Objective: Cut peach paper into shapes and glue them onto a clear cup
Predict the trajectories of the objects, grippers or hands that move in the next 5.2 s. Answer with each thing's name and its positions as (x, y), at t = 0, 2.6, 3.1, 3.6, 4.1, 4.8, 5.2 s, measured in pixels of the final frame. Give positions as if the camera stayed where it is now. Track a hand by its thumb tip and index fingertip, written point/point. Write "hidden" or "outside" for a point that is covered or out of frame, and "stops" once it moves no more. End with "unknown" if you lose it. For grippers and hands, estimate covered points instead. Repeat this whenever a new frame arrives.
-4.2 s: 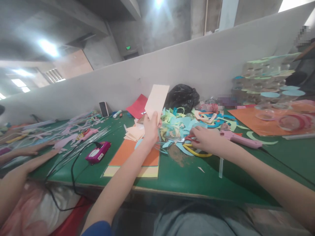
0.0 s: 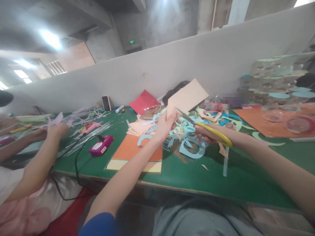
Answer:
yellow and red handled scissors: (203, 127) (200, 126) (199, 126) (200, 122) (200, 119) (206, 115) (205, 116)
peach paper sheet: (188, 97) (193, 101) (196, 103) hidden hidden (202, 134) (202, 134)
folded peach paper triangle: hidden hidden hidden (184, 118) (189, 124) (193, 121) (191, 115)
left hand: (178, 112)/(177, 115) (186, 116)/(183, 123) (189, 119)/(186, 128) (192, 120)/(188, 131) (198, 133)/(192, 128) (192, 125)/(188, 120) (185, 119)/(182, 123)
right hand: (192, 128)/(201, 140) (188, 127)/(201, 138) (188, 128)/(200, 138) (191, 123)/(199, 136) (190, 127)/(198, 128) (192, 122)/(202, 121) (192, 122)/(201, 121)

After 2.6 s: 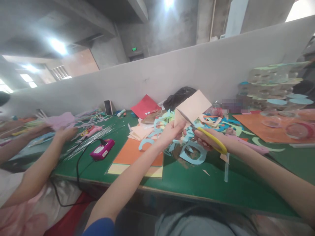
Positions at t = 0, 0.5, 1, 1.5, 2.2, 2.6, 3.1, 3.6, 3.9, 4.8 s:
yellow and red handled scissors: (201, 131) (200, 131) (201, 127) (201, 124) (206, 120) (206, 121) (201, 123) (198, 126) stops
peach paper sheet: (194, 107) (197, 108) hidden hidden (203, 138) (203, 138) (203, 138) hidden hidden hidden
folded peach paper triangle: hidden hidden (185, 124) (189, 129) (193, 126) (191, 121) (168, 110) (135, 132) (138, 128) (143, 133)
left hand: (188, 121)/(184, 128) (190, 124)/(187, 133) (193, 125)/(189, 136) (199, 138)/(193, 133) (194, 130)/(189, 125) (186, 124)/(183, 127) (160, 113)/(161, 111) (129, 123)/(132, 119) (132, 124)/(136, 121) (143, 136)/(143, 136)
right hand: (189, 132)/(202, 143) (189, 132)/(202, 142) (192, 128)/(200, 140) (191, 132)/(199, 133) (193, 127)/(203, 126) (193, 127)/(201, 126) (192, 131)/(199, 129) stops

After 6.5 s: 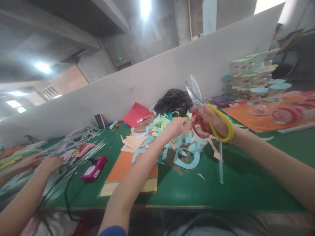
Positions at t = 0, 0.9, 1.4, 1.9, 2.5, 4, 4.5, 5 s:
yellow and red handled scissors: (205, 113) (192, 106) (186, 102) (193, 103) (208, 99) hidden (205, 113) (205, 116)
peach paper sheet: (188, 127) (158, 109) (172, 109) (174, 115) (155, 106) (162, 103) (180, 123) (179, 129)
left hand: (187, 127)/(186, 128) (156, 119)/(158, 119) (171, 116)/(169, 119) (170, 117)/(171, 115) (155, 108)/(152, 106) (155, 105)/(155, 107) (170, 124)/(165, 123) (170, 125)/(165, 122)
right hand: (197, 105)/(194, 122) (185, 101)/(186, 115) (179, 94)/(182, 112) (188, 93)/(189, 109) (201, 91)/(202, 104) unknown

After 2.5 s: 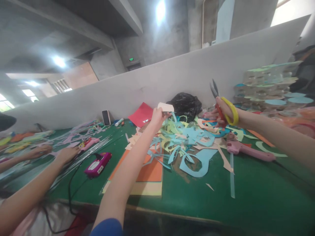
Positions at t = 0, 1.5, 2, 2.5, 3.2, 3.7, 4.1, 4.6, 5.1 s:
yellow and red handled scissors: (221, 106) hidden (218, 120) (219, 123) (219, 126) (208, 133) (215, 129) (206, 133) (202, 134)
peach paper sheet: (166, 108) (173, 105) (192, 127) (190, 132) (181, 128) (184, 134) (186, 129) (182, 130) (184, 132)
left hand: (164, 110)/(162, 107) (165, 106)/(165, 108) (180, 127)/(175, 126) (180, 128)/(174, 125) (182, 132)/(181, 130) (184, 137)/(188, 131) (181, 131)/(187, 132) (187, 133)/(194, 138) (189, 140)/(193, 144)

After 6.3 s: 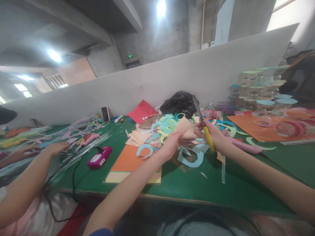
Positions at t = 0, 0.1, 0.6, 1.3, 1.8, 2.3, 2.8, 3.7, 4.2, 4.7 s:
yellow and red handled scissors: (204, 126) (204, 125) (206, 124) (206, 124) (207, 124) (207, 123) (207, 123) (207, 123) (209, 120) (203, 126)
peach paper sheet: (186, 129) (185, 129) (185, 128) (186, 128) (187, 129) (186, 129) (187, 128) (187, 129) (189, 127) (188, 122)
left hand: (185, 132)/(190, 130) (184, 132)/(189, 130) (187, 130)/(192, 130) (191, 130)/(195, 131) (192, 134)/(193, 135) (190, 135)/(191, 135) (190, 134)/(191, 135) (189, 134)/(189, 138) (186, 133)/(184, 140) (190, 128)/(191, 139)
right hand: (192, 131)/(196, 128) (192, 131)/(197, 128) (193, 130)/(199, 128) (193, 129)/(200, 128) (193, 129)/(202, 129) (193, 129)/(200, 128) (193, 129)/(199, 129) (194, 129)/(200, 128) (195, 125)/(202, 125) (187, 129)/(194, 136)

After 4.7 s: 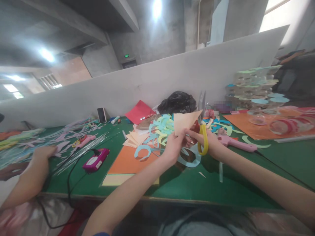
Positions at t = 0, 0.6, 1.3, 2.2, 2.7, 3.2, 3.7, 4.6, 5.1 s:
yellow and red handled scissors: (201, 126) (206, 123) (225, 112) (199, 129) (202, 131) (201, 135) (202, 136) (200, 136) (199, 136)
peach paper sheet: (185, 122) (185, 126) (184, 123) (171, 124) (166, 117) (165, 113) (164, 114) (175, 118) (177, 120)
left hand: (187, 128)/(189, 140) (190, 130)/(192, 139) (187, 130)/(188, 140) (182, 126)/(182, 129) (175, 122)/(172, 126) (171, 118)/(166, 126) (169, 119)/(167, 125) (179, 125)/(177, 130) (183, 126)/(177, 134)
right hand: (184, 130)/(192, 136) (188, 128)/(194, 133) (206, 113)/(212, 118) (184, 136)/(193, 136) (194, 135)/(200, 141) (193, 140)/(203, 149) (193, 140)/(204, 150) (190, 141)/(204, 150) (191, 138)/(199, 153)

